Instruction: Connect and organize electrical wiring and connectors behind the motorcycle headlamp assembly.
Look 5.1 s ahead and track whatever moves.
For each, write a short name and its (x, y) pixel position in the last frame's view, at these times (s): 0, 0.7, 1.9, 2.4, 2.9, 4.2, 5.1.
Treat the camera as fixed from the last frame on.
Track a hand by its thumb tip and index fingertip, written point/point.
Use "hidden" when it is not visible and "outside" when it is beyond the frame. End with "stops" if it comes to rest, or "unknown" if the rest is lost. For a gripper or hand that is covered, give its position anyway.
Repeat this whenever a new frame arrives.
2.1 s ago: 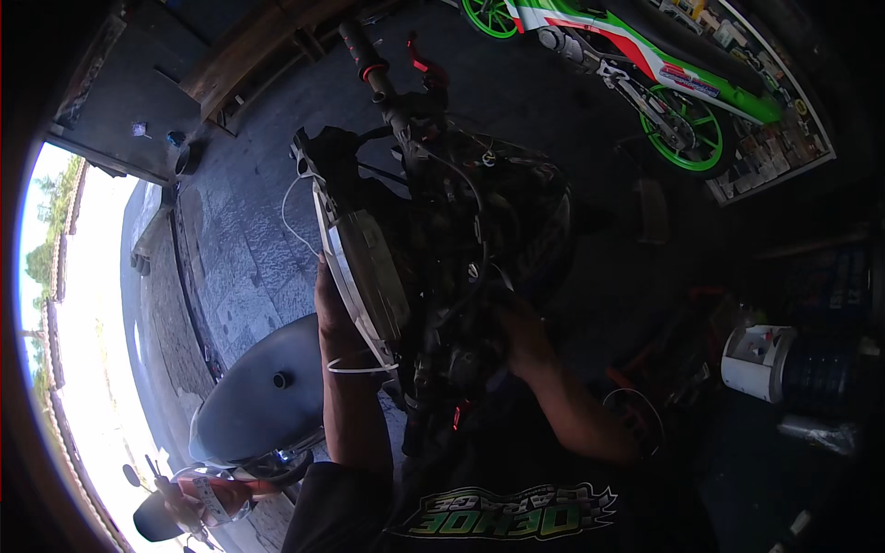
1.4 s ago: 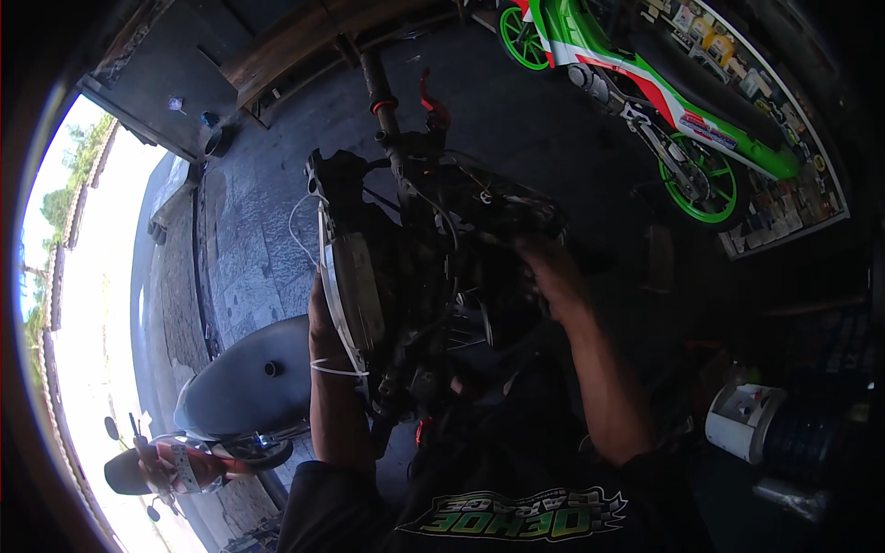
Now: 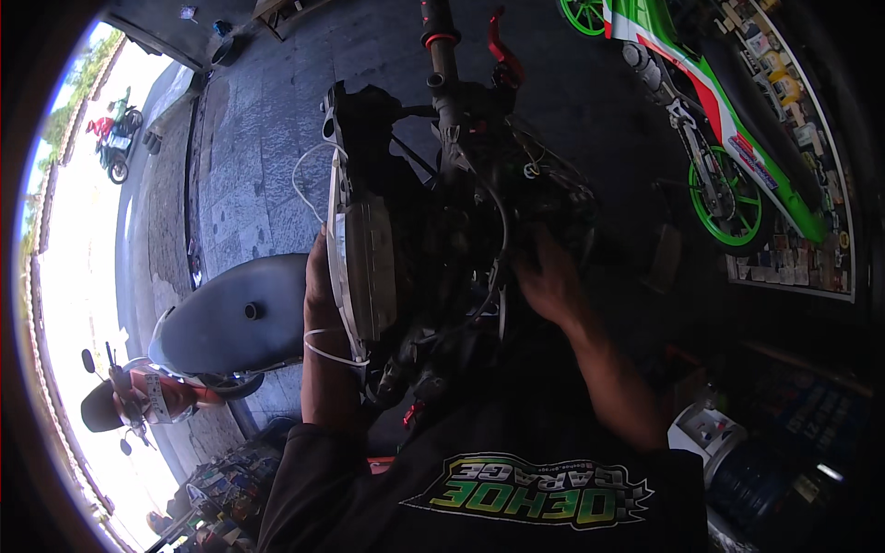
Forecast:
right hand: (513, 251)/(519, 231) (507, 263)/(522, 246) (515, 268)/(523, 259) (521, 265)/(522, 258) (515, 279)/(529, 263) (536, 275)/(536, 264) (469, 238)/(456, 220)

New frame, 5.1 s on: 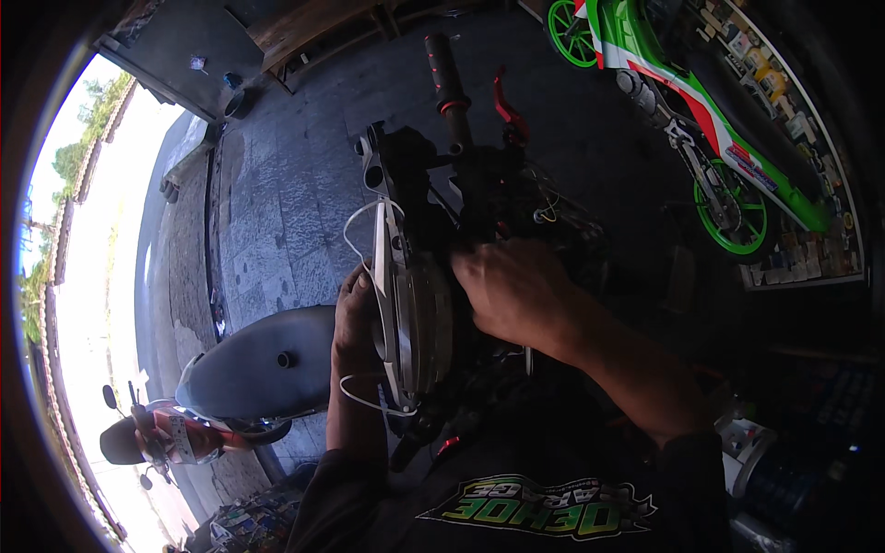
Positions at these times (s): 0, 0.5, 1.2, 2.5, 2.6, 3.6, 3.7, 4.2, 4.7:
silver speedometer housing: (411, 315) (415, 311) (420, 311) (424, 313) (428, 310) (431, 297) (429, 299) (441, 305) (429, 309)
white zip tie: (347, 228) (347, 228) (347, 228) (347, 228) (347, 228) (347, 228) (409, 212) (429, 202) (436, 195)
left hand: (368, 274)/(397, 259) (378, 269)/(406, 258) (377, 270)/(401, 251) (387, 277)/(401, 274) (388, 277)/(400, 276) (399, 272)/(403, 267) (403, 272)/(404, 268) (421, 274)/(405, 256) (416, 118)/(437, 134)
right hand: (492, 287)/(479, 272) (468, 294)/(463, 270) (565, 196)/(559, 179) (515, 213)/(520, 200) (517, 214)/(522, 199) (458, 198)/(482, 172) (438, 209)/(472, 185) (472, 190)/(493, 203) (452, 206)/(475, 203)

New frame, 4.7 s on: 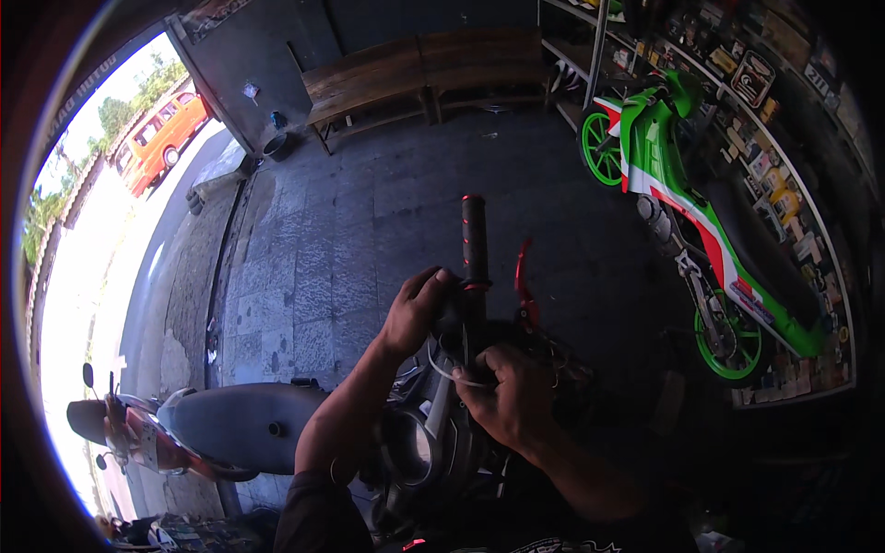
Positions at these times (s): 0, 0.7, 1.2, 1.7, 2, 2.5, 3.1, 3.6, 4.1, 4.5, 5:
silver speedometer housing: (422, 442) (414, 447) (426, 436) (454, 429) (459, 418) (447, 422) (434, 444) (434, 444) (434, 444) (434, 444) (406, 421)
white zip tie: (445, 371) (458, 367) (471, 341) (443, 323) (444, 299) (559, 347) (557, 385) (388, 322) stops
white zip tie: (366, 507) (366, 507) (366, 507) (366, 507) (366, 507) (366, 507) outside outside (428, 507) stops
handlebar with red levers: (463, 422) (463, 422) (463, 422) (463, 422) (463, 422) (463, 422) (463, 422) (463, 422) (463, 422) (463, 422) (460, 442)
left hand: (440, 270)/(456, 283) (444, 268)/(455, 287) (428, 273)/(434, 277) (392, 492)/(410, 468) (421, 499)/(427, 479) (424, 484)/(416, 447) outside/(423, 542) outside (401, 541)/(378, 526) (443, 529)/(445, 524) (404, 528)/(412, 520)
right hand: (458, 372)/(478, 371) (458, 376)/(478, 375) (476, 354)/(493, 354) (503, 331)/(516, 344) (508, 316)/(512, 328) (562, 339)/(552, 349) (632, 429)/(616, 420) (588, 443)/(583, 416) (545, 454)/(541, 445) (599, 443)/(594, 437) (664, 329)/(658, 330)

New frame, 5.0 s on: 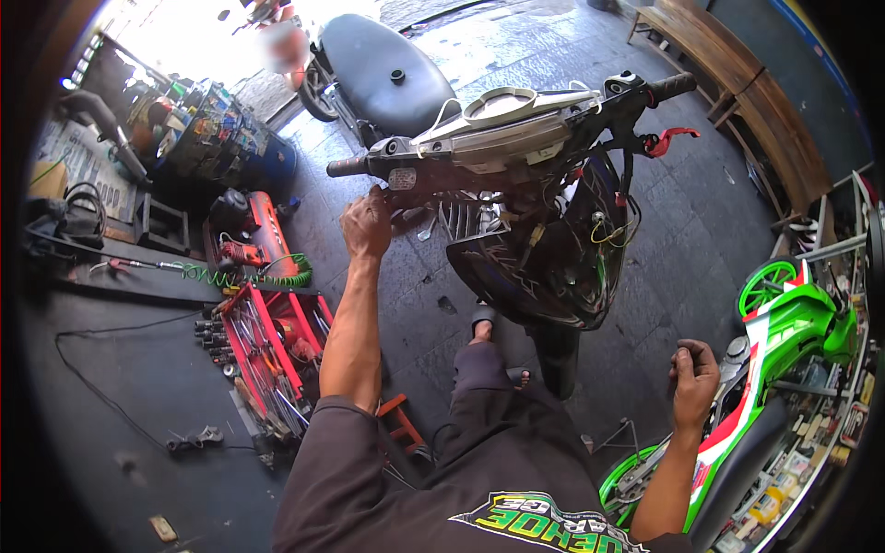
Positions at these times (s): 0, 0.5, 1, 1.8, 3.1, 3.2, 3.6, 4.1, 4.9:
silver speedometer housing: (501, 124) (518, 124) (522, 120) stops
handlebar with red levers: (512, 163) (532, 165) (538, 163) stops
grey wire harness with cream connector: (532, 242) (532, 242) (532, 242) (562, 249) stops
left hand: (376, 190)/(382, 203) (396, 237)/(399, 257) (404, 247)/(404, 272) (489, 281)/(488, 278) (509, 246)/(514, 245) (500, 233)/(504, 233) (492, 209)/(486, 213) (488, 222)/(484, 222) (517, 214)/(507, 210)
right hand: (681, 349)/(678, 345) (691, 334)/(687, 332) (621, 261)/(617, 257) (566, 195)/(567, 205) (588, 209)/(582, 212) (587, 207)/(581, 211) (587, 210)/(581, 213) (586, 208)/(580, 211) (584, 216)/(578, 217)

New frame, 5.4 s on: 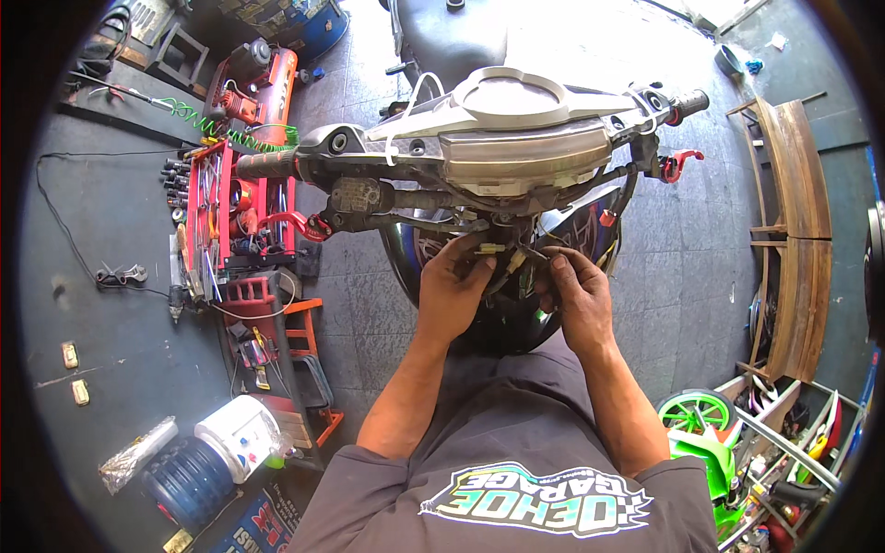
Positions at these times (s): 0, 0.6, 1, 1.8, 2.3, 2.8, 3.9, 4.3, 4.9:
grey wire harness with cream connector: (512, 265) (505, 262) (508, 261) (529, 261) (531, 263) (536, 266) (634, 308) (638, 302) hidden
left hand: (490, 256)/(490, 241) (422, 276)/(427, 266) (496, 307)/(489, 289) (508, 269)/(510, 267) (528, 248)/(528, 260) (534, 251)/(535, 252) (518, 281)/(526, 288) (495, 293)/(491, 288) (515, 260)/(505, 262)
right hand: (555, 256)/(540, 253) (561, 241)/(541, 248) (561, 243)/(541, 248) (525, 266)/(529, 261) (533, 273)/(541, 262) (537, 274)/(542, 274) (646, 304)/(627, 304) (638, 294)/(629, 297) (612, 268)/(613, 256)

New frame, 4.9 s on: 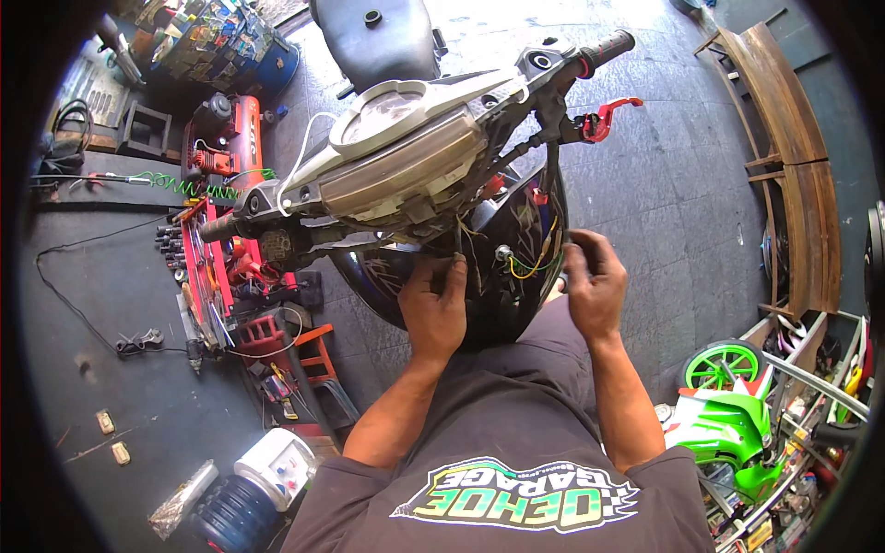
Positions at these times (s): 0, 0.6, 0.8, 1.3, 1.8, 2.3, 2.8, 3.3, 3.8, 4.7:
red wire connector: (539, 198) (539, 198) (539, 198) (539, 198) (536, 196) (463, 210) (471, 204) (471, 206) (467, 210) (483, 198)
left hand: (460, 260)/(454, 264) (443, 266)/(424, 255) (443, 248)/(408, 221) (443, 267)/(431, 245) (448, 253)/(438, 239) (418, 254)/(405, 242) (425, 257)/(410, 245) (434, 260)/(418, 243) (419, 225)/(394, 211) (448, 227)/(437, 211)
right hand: (569, 246)/(570, 232) (473, 241)/(482, 226) (471, 249)/(480, 235) (465, 262)/(471, 243) (545, 200)/(556, 178) (462, 214)/(487, 184) (457, 203)/(471, 168) (455, 203)/(461, 176) (486, 214)/(492, 191) (520, 203)/(510, 197)

